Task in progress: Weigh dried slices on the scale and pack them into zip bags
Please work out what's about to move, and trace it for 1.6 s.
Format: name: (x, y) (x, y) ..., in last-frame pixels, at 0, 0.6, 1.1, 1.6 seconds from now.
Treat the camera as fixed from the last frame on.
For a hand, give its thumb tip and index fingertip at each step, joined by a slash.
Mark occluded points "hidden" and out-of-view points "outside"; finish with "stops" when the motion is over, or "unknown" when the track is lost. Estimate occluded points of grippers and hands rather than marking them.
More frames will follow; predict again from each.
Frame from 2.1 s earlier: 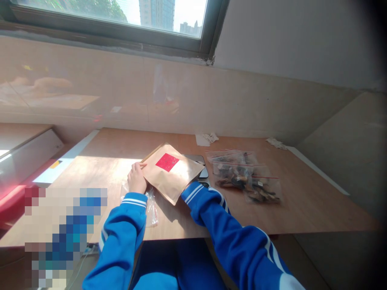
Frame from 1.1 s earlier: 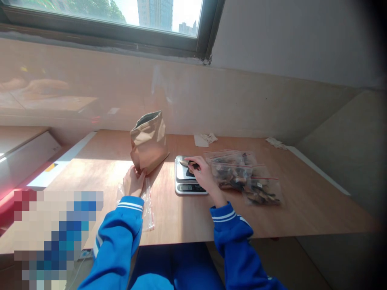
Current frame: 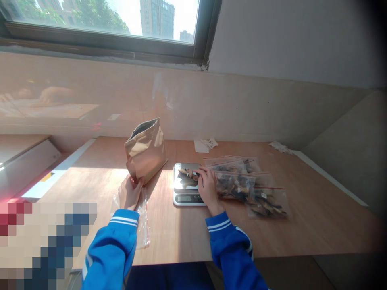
right hand: (201, 176)/(194, 171) (198, 178)/(191, 171) (193, 179)/(187, 173) (197, 176)/(190, 169)

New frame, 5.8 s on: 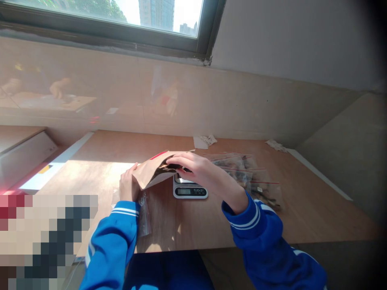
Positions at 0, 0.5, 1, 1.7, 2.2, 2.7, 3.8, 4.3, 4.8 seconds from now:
brown kraft paper pouch: (156, 168) (155, 162) (154, 155) (153, 155) (153, 155) (153, 155) (152, 155) (141, 148) (140, 148)
small pinch of dried slices: (172, 168) (192, 165) (203, 174) (207, 174) (214, 181) (195, 172) stops
right hand: (179, 169)/(165, 167) (199, 174)/(186, 167) (209, 181)/(201, 175) (208, 178)/(204, 173) (212, 184)/(208, 176) (199, 180)/(186, 171) (200, 181)/(190, 178) (208, 185)/(206, 183) (197, 181)/(195, 181)

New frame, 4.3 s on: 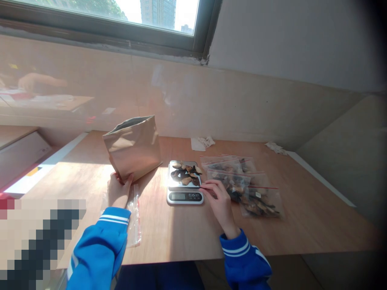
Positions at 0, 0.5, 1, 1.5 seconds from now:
clear zip bag with red seal: (131, 216) (131, 216) (131, 216) (122, 217)
left hand: (133, 174)/(123, 176) (132, 173)/(114, 166) (122, 187)/(111, 190) (134, 213)/(134, 203)
right hand: (203, 190)/(201, 188) (191, 186)/(190, 186) (203, 189)/(198, 186) (210, 196)/(205, 196)

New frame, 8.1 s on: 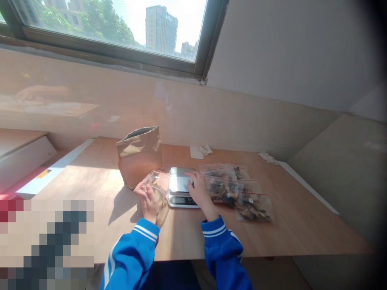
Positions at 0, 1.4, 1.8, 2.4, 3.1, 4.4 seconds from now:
clear zip bag with red seal: hidden (162, 192) (174, 202) (182, 208) stops
handful of dried slices: hidden (162, 198) (173, 205) (181, 213) stops
right hand: (190, 181)/(183, 175) (173, 197)/(179, 181) (193, 197)/(185, 194) (206, 199)/(199, 199) (209, 201)/(201, 202) (202, 201)/(201, 201)

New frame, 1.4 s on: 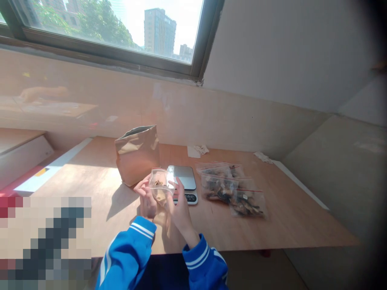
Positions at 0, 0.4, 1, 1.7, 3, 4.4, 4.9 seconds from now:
clear zip bag with red seal: (160, 188) (171, 198) (178, 204) (179, 205) (178, 205) (176, 208) (175, 207)
handful of dried slices: (160, 194) (170, 201) (178, 209) (178, 209) (177, 210) (176, 211) (174, 211)
right hand: (170, 193)/(176, 178) (189, 192)/(182, 190) (201, 195)/(195, 195) (205, 197)/(197, 198) (198, 197)/(197, 197) (193, 198)/(190, 199) (189, 201)/(185, 196)

